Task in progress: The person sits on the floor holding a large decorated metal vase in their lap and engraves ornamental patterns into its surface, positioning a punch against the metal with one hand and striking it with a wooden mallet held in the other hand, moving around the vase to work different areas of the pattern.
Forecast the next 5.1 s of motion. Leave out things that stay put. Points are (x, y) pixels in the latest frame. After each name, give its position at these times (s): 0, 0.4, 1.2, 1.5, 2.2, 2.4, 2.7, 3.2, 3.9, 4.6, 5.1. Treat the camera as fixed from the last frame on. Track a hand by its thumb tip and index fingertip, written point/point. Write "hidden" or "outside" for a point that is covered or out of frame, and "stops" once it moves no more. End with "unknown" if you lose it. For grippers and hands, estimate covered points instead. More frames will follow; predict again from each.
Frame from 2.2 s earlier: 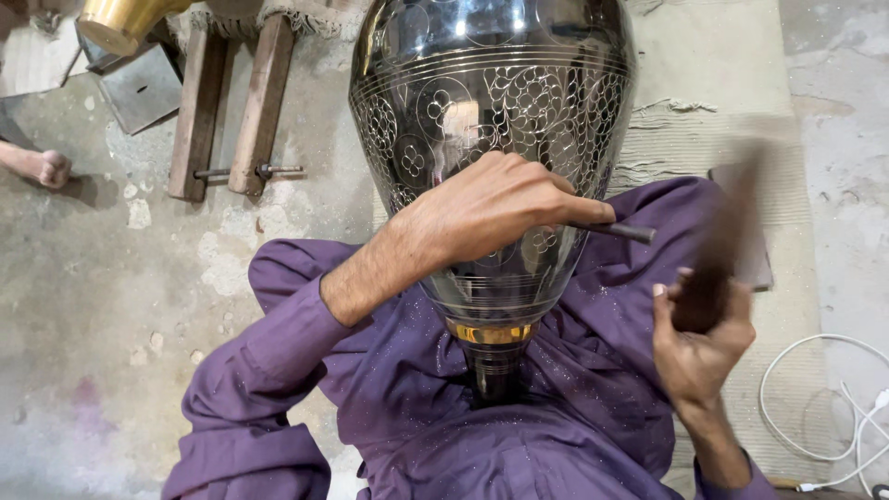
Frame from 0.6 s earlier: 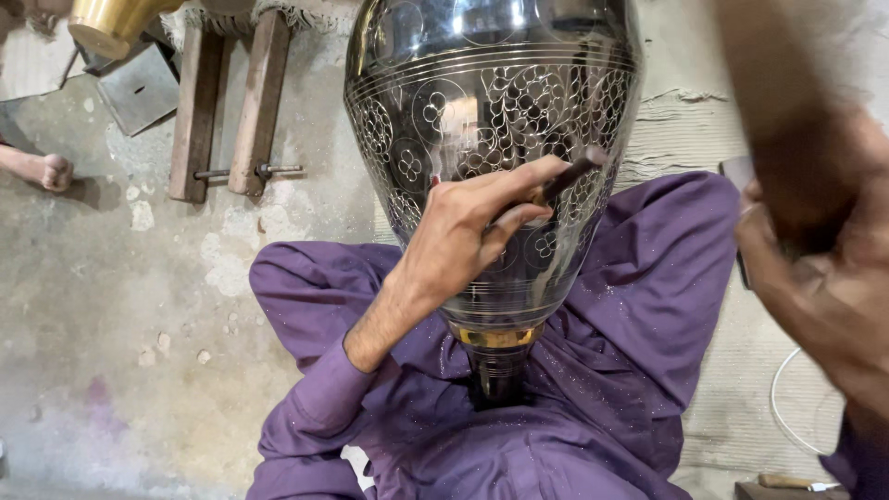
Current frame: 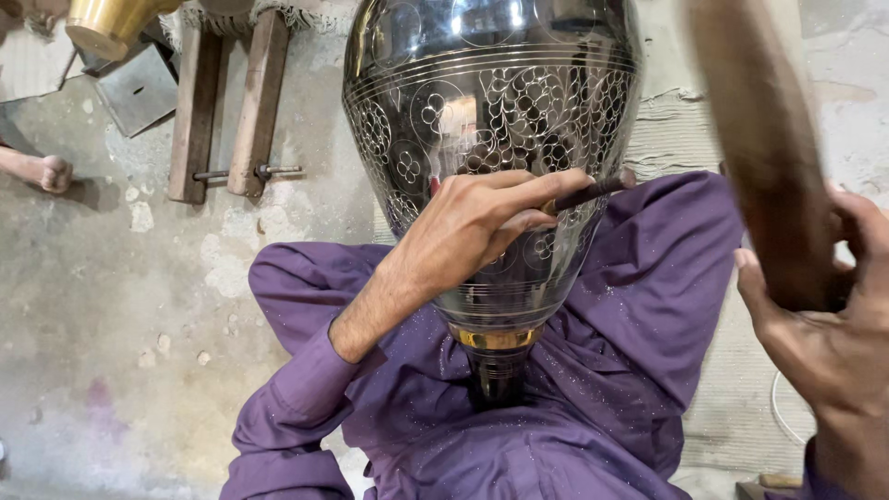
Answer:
wooden mallet stick: (764, 146) (788, 186) (768, 155) (634, 148) (470, 184) (515, 186) (431, 228) (420, 265) (699, 188) (722, 299) (705, 244)
dark metal engraving punch: (583, 194) (593, 201) (498, 187) (493, 195) hidden hidden hidden hidden (607, 219) (611, 244) (591, 203)
left hand: (552, 226)/(584, 174) (556, 226)/(598, 175) (515, 210)/(491, 158) (513, 213)/(482, 168) (505, 218)/(486, 195) (503, 222)/(483, 206) (494, 239)/(481, 226) (503, 239)/(486, 222) (563, 227)/(621, 203) (570, 219)/(632, 220) (547, 207)/(605, 173)
right hand: (743, 261)/(833, 209) (724, 275)/(770, 232) (708, 271)/(752, 227) (751, 206)/(743, 112) (664, 191)/(579, 110) (672, 188)/(572, 135) (617, 220)/(532, 132) (663, 240)/(574, 160) (650, 294)/(689, 255) (637, 297)/(650, 305) (673, 282)/(694, 263)

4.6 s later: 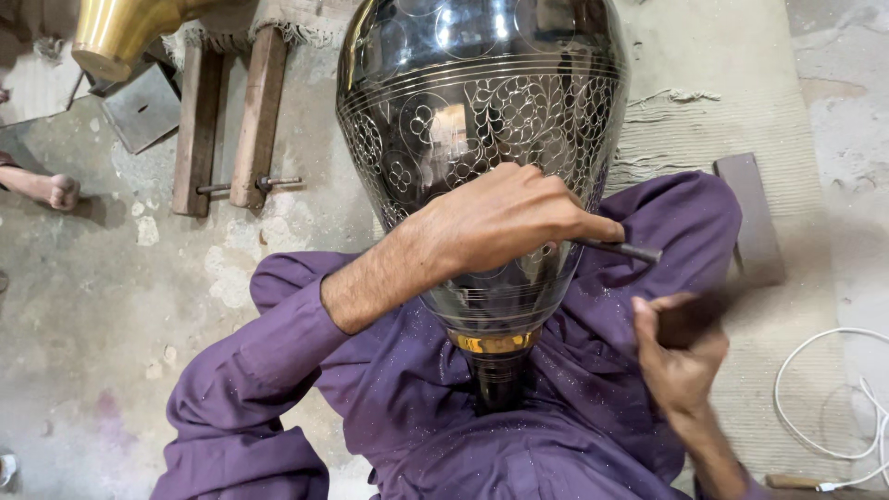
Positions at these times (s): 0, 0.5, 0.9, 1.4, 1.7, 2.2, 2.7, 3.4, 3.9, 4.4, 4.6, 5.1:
wooden mallet stick: (722, 299) (704, 243) (679, 141) (445, 124) (526, 142) (660, 144) (745, 185) (687, 309) (694, 281) (765, 216) (756, 211) (780, 297)
dark metal engraving punch: (607, 246) (586, 206) (533, 191) (496, 217) (504, 204) (541, 188) (589, 212) (598, 266) (595, 272) (609, 207) (611, 223) (609, 230)
left hand: (565, 223)/(627, 222) (542, 211)/(598, 176) (523, 218)/(521, 167) (510, 228)/(487, 196) (515, 224)/(494, 184) (526, 224)/(531, 166) (546, 232)/(590, 190) (550, 249)/(604, 242) (562, 251)/(610, 249) (564, 232)/(622, 186) (571, 231)/(626, 203) (571, 222)/(613, 206)
right hand: (637, 299)/(651, 307) (673, 283)/(693, 263) (718, 230)/(764, 173) (737, 207)/(678, 120) (723, 207)/(672, 124) (728, 223)/(730, 159) (701, 260)/(732, 233) (624, 308)/(649, 295) (623, 303)/(651, 298) (654, 311)/(729, 289) (648, 305)/(679, 288) (661, 304)/(672, 304)

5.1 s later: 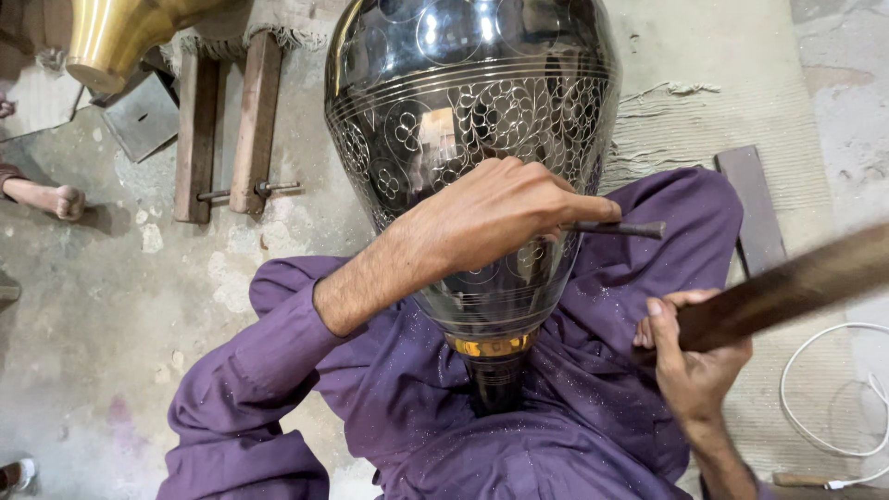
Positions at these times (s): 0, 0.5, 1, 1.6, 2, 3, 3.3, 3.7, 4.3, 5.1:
wooden mallet stick: (785, 292) (824, 180) (638, 120) (555, 205) (596, 167) (724, 234) (689, 202) (726, 284) (722, 211) (710, 209)
dark metal engraving punch: (607, 228) (573, 188) (507, 203) (517, 203) (524, 203) (596, 206) (599, 224) (604, 243) (614, 188) (615, 212)
left hand: (569, 221)/(611, 203) (541, 220)/(563, 164) (519, 220)/(500, 182) (508, 229)/(486, 202) (528, 223)/(522, 175) (527, 219)/(598, 180) (557, 230)/(610, 200) (553, 232)/(610, 219) (569, 214)/(619, 165) (563, 207)/(622, 188)
right hand: (663, 300)/(674, 300) (702, 228)/(754, 191) (768, 201)/(760, 116) (723, 219)/(648, 138) (750, 211)/(718, 130) (695, 279)/(711, 241) (685, 289)/(711, 255) (649, 302)/(661, 295) (655, 301)/(683, 283) (683, 292)/(709, 262)

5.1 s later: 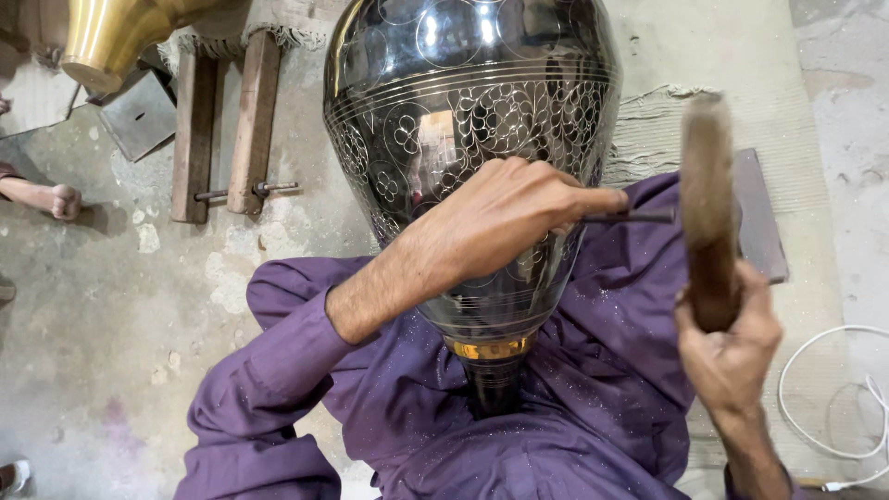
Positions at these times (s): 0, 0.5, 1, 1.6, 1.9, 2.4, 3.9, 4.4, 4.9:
wooden mallet stick: (710, 212) (665, 148) (768, 93) (626, 145) (519, 156) (588, 143) (834, 170) (810, 242) (721, 188)
dark metal engraving punch: (615, 215) (569, 181) (553, 190) (507, 210) (513, 207) (525, 202) (608, 201) (606, 215) (614, 183)
left hand: (563, 210)/(623, 191) (546, 217)/(560, 160) (538, 220)/(546, 169) (529, 222)/(500, 186) (514, 227)/(497, 208) (529, 215)/(515, 177) (554, 220)/(606, 180) (555, 217)/(612, 190) (569, 216)/(610, 171)
right hand: (682, 295)/(708, 265) (775, 227)/(759, 151) (759, 187)/(757, 152) (762, 208)/(741, 112) (753, 212)/(731, 116) (755, 184)/(709, 104) (722, 245)/(768, 205) (718, 253)/(771, 221) (678, 278)/(716, 242)

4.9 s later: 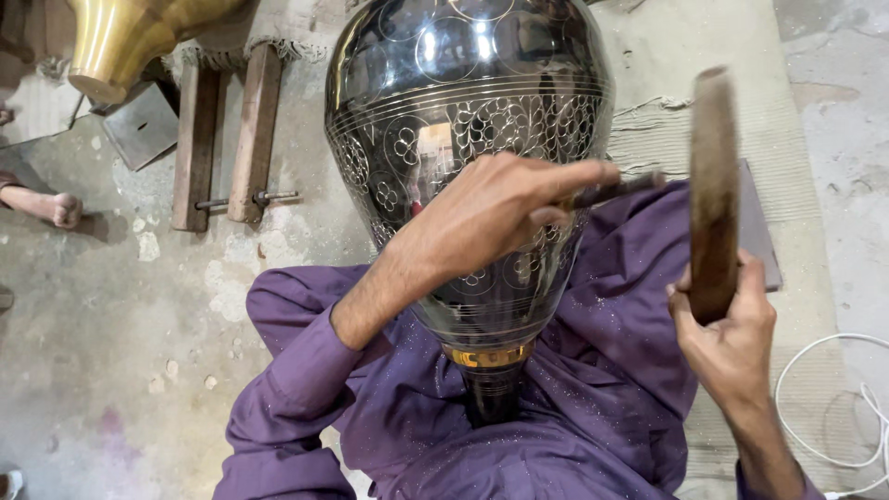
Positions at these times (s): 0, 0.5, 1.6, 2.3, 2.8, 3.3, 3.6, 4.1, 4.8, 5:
wooden mallet stick: (714, 197) (789, 202) (829, 102) (621, 132) (558, 188) (649, 125) (835, 103) (849, 130) (741, 177) (694, 181)
dark metal engraving punch: (608, 192) (617, 223) (552, 179) (516, 202) (532, 190) (548, 178) (573, 178) (589, 183) (599, 198) (599, 195)
left hand: (564, 224)/(605, 180) (579, 214)/(627, 201) (541, 214)/(543, 157) (528, 217)/(505, 177) (516, 223)/(505, 201) (538, 216)/(536, 161) (551, 215)/(566, 161) (551, 219)/(581, 165) (554, 223)/(596, 179) (554, 201)/(599, 173)
right hand: (673, 285)/(710, 250) (674, 291)/(726, 261) (747, 219)/(768, 162) (767, 199)/(758, 105) (759, 196)/(713, 125) (800, 170)/(775, 98) (775, 206)/(784, 123) (751, 197)/(811, 123) (726, 239)/(759, 199) (715, 269)/(740, 214)

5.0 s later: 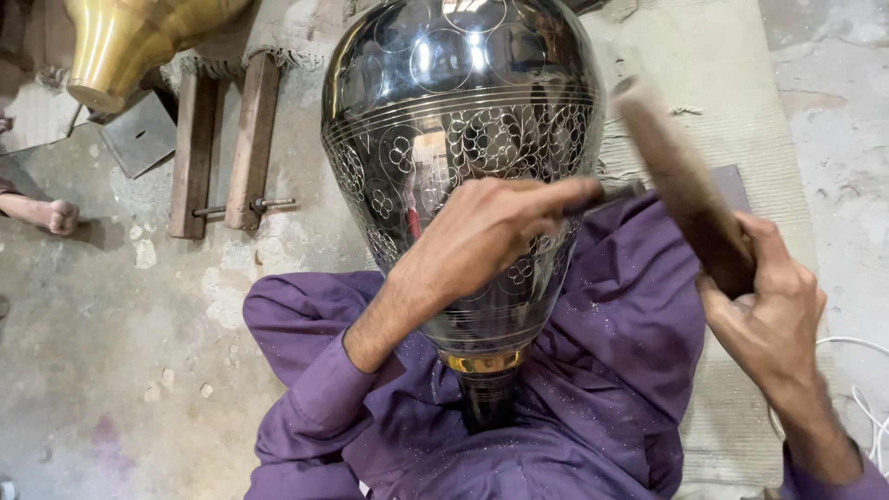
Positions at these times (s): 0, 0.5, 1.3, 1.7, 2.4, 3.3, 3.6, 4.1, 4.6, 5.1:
wooden mallet stick: (688, 187) (739, 176) (669, 142) (743, 90) (559, 186) (556, 202) (581, 184) (610, 148) (619, 144) (637, 155)
dark metal engraving punch: (594, 201) (608, 204) (585, 176) (524, 186) (492, 220) hidden hidden (526, 189) (537, 185) (561, 190)
left hand: (550, 208)/(594, 180) (566, 205)/(619, 178) (548, 203)/(581, 152) (523, 214)/(511, 163) (513, 218)/(497, 201) (505, 228)/(485, 204) (513, 219)/(497, 201) (524, 212)/(512, 169) (538, 210)/(529, 160) (534, 222)/(560, 166)
right hand: (711, 274)/(734, 219) (669, 290)/(709, 255) (728, 235)/(743, 181) (757, 176)/(744, 90) (755, 206)/(661, 122) (728, 196)/(635, 140) (760, 193)/(664, 130) (785, 188)/(731, 115) (756, 191)/(731, 113) (757, 202)/(733, 151)

